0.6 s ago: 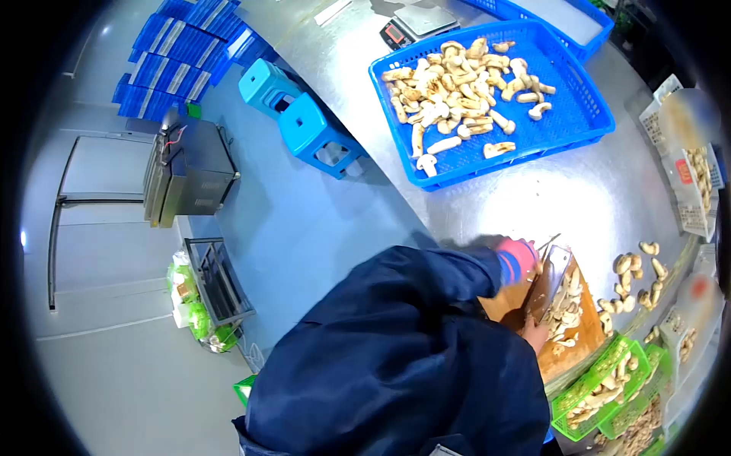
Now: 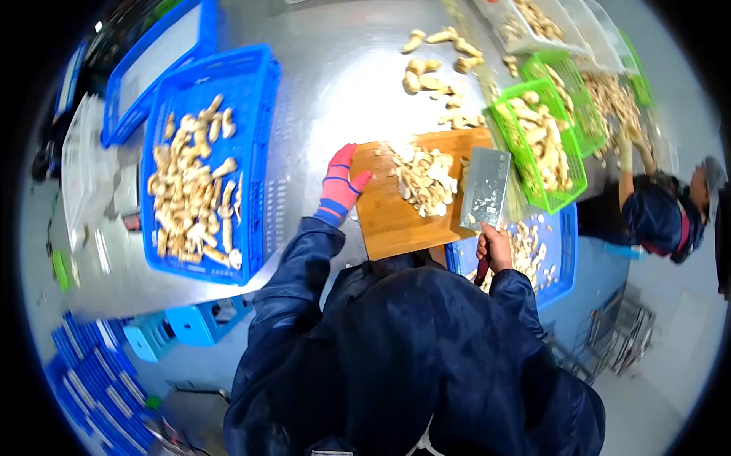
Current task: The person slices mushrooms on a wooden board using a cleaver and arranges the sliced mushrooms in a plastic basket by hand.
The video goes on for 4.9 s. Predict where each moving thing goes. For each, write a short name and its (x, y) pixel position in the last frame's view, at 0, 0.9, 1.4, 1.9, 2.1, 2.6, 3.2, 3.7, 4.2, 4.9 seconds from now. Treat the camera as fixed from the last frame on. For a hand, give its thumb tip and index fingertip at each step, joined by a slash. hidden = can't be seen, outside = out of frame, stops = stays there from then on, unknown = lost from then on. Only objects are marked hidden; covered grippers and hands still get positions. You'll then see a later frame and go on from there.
steel cleaver with a dark red handle: (485, 192) (451, 190) (526, 295) (498, 228) (475, 195) (546, 312) (436, 183) (438, 174) stops
pile of sliced mushrooms: (425, 178) (458, 183) (513, 269) (513, 267) (513, 267) (513, 267) (513, 267) (517, 266) (521, 260) (509, 264)
left hand: (369, 175)/(352, 145) (478, 166)/(477, 154) (516, 251)/(528, 224) (448, 174)/(448, 144) (475, 188)/(487, 164) (526, 282)/(532, 275) (518, 174)/(523, 155) (517, 228)/(530, 217) stops
right hand: (484, 222)/(485, 237) (459, 218)/(460, 232) (518, 310)/(517, 312) (491, 258)/(492, 271) (473, 225)/(473, 240) (515, 332)/(512, 341) (463, 236)/(467, 226) (515, 276)/(514, 257) (502, 268)/(517, 262) (478, 278)/(486, 262)

